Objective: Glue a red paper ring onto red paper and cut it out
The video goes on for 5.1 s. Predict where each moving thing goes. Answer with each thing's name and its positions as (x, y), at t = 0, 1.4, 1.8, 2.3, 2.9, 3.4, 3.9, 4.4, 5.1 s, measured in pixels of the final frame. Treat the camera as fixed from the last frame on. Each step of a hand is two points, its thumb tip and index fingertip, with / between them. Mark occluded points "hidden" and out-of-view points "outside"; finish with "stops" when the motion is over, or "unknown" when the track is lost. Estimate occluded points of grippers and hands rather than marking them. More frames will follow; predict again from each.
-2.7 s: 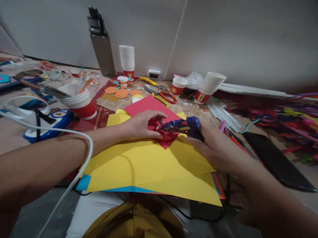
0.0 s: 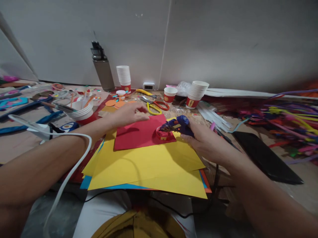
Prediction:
left hand: (147, 117)/(146, 113) (160, 134)/(166, 119) (160, 135)/(166, 120) (160, 135)/(166, 120) (159, 135)/(165, 117) stops
right hand: (179, 133)/(178, 127) (181, 134)/(179, 126) (180, 135)/(179, 132) (180, 133)/(181, 132) (181, 135)/(182, 132) (182, 135)/(183, 132) (182, 135)/(179, 130) (182, 135)/(182, 131) (181, 136)/(180, 133)

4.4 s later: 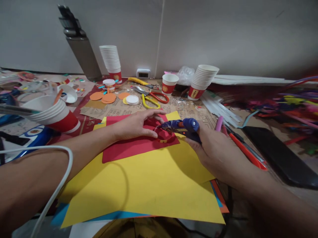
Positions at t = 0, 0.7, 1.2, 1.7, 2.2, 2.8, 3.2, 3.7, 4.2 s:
red paper sheet: (139, 139) (139, 139) (139, 139) (139, 139) (139, 143) (136, 154) stops
left hand: (158, 137)/(166, 113) (158, 136)/(166, 113) (158, 137)/(166, 112) (151, 122)/(152, 112) (148, 125)/(147, 113) (158, 126)/(158, 113) (162, 133)/(165, 116) stops

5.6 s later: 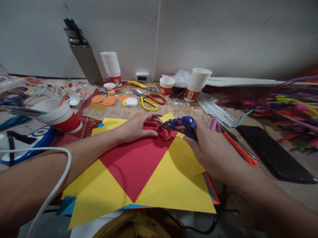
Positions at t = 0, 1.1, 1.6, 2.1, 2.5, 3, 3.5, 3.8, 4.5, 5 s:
blue hot glue gun: (182, 124) (185, 123) (186, 123) (186, 123) (187, 121) (185, 120) (180, 122) (183, 120) (177, 122) (175, 121)
red paper sheet: (136, 154) (136, 154) (135, 151) (136, 149) (153, 148) (153, 157) stops
red paper ring: (164, 132) (164, 133) (163, 132) (163, 134) (160, 123) (159, 127) stops
left hand: (158, 134)/(163, 116) (159, 135)/(163, 115) (148, 124)/(149, 116) (149, 124)/(149, 110) (140, 118)/(133, 117) (145, 120)/(140, 116) (157, 132)/(158, 113) stops
right hand: (186, 135)/(188, 131) (188, 134)/(189, 129) (189, 135)/(189, 128) (188, 134)/(188, 128) (190, 132)/(187, 122) (187, 131)/(184, 121) (182, 130)/(179, 121) (184, 129)/(182, 120) (178, 132)/(176, 124) (176, 130)/(174, 123)

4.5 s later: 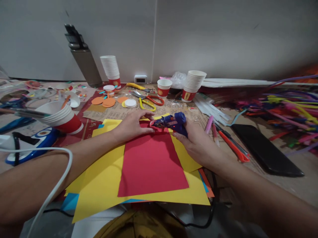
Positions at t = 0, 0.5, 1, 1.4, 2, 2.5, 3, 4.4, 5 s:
blue hot glue gun: (173, 122) (172, 121) (175, 120) (171, 121) (175, 121) (178, 121) (176, 120) (162, 118) (165, 118)
red paper ring: (158, 126) (158, 126) (158, 126) (157, 126) (157, 126) (158, 128) (157, 128) (149, 125) (149, 124)
left hand: (155, 131)/(154, 115) (155, 131)/(155, 115) (155, 131)/(154, 115) (155, 131)/(155, 115) (155, 131)/(154, 115) (149, 134)/(152, 118) (148, 136)/(149, 121) (149, 131)/(152, 112) (150, 131)/(151, 110)
right hand: (175, 131)/(173, 123) (173, 130)/(172, 123) (178, 130)/(178, 123) (173, 131)/(172, 123) (179, 132)/(179, 126) (180, 131)/(181, 125) (178, 131)/(178, 123) (164, 127)/(163, 118) (168, 127)/(168, 120)

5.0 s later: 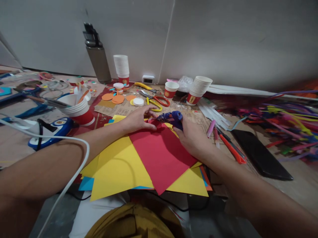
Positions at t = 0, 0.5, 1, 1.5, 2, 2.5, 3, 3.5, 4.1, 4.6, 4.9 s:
blue hot glue gun: (172, 118) (170, 118) (172, 119) (173, 119) (169, 118) (172, 119) (174, 119) (176, 119) (183, 116) (188, 111) (195, 107)
red paper sheet: (161, 154) (161, 154) (161, 154) (161, 154) (161, 154) (161, 154) (161, 154) (161, 154) (162, 151) (157, 146) (167, 134)
red paper ring: (156, 123) (155, 123) (155, 124) (155, 124) (155, 124) (154, 125) (154, 124) (155, 124) (153, 124) (152, 116) (157, 108)
left hand: (157, 129)/(159, 110) (156, 129)/(159, 110) (156, 129)/(159, 111) (157, 129)/(159, 111) (156, 129)/(159, 111) (156, 129)/(159, 111) (157, 129)/(159, 111) (157, 129)/(159, 110) (147, 131)/(144, 120) (145, 119)/(147, 116) (147, 117)/(156, 110)
right hand: (174, 127)/(174, 120) (173, 127)/(172, 122) (176, 128)/(175, 123) (177, 130)/(175, 127) (172, 127)/(171, 121) (175, 129)/(175, 124) (178, 129)/(177, 126) (178, 128)/(178, 123) (180, 125)/(179, 116) (184, 122)/(183, 113) (190, 120)/(190, 108)

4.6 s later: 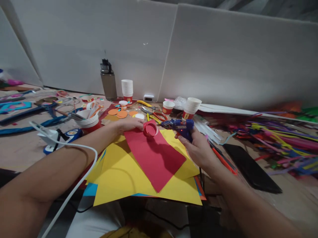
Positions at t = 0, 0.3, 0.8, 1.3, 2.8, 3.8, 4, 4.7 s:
blue hot glue gun: (181, 126) (186, 123) (182, 125) (176, 126) (180, 125) (173, 129) (176, 128) (170, 129)
red paper sheet: (155, 155) (164, 145) (169, 136) (172, 141) (170, 137) (170, 138) (170, 138) (171, 136)
red paper ring: (151, 129) (155, 123) (156, 119) (160, 125) (158, 123) stops
left hand: (145, 132)/(147, 129) (147, 130)/(155, 125) (153, 129)/(158, 116) (158, 136)/(164, 121) (157, 134)/(162, 117) (160, 135)/(164, 119) stops
right hand: (178, 135)/(178, 127) (183, 133)/(183, 123) (180, 135)/(180, 126) (177, 135)/(176, 127) (181, 134)/(181, 129) (178, 136)/(173, 131) (180, 135)/(176, 129) (180, 137)/(172, 132)

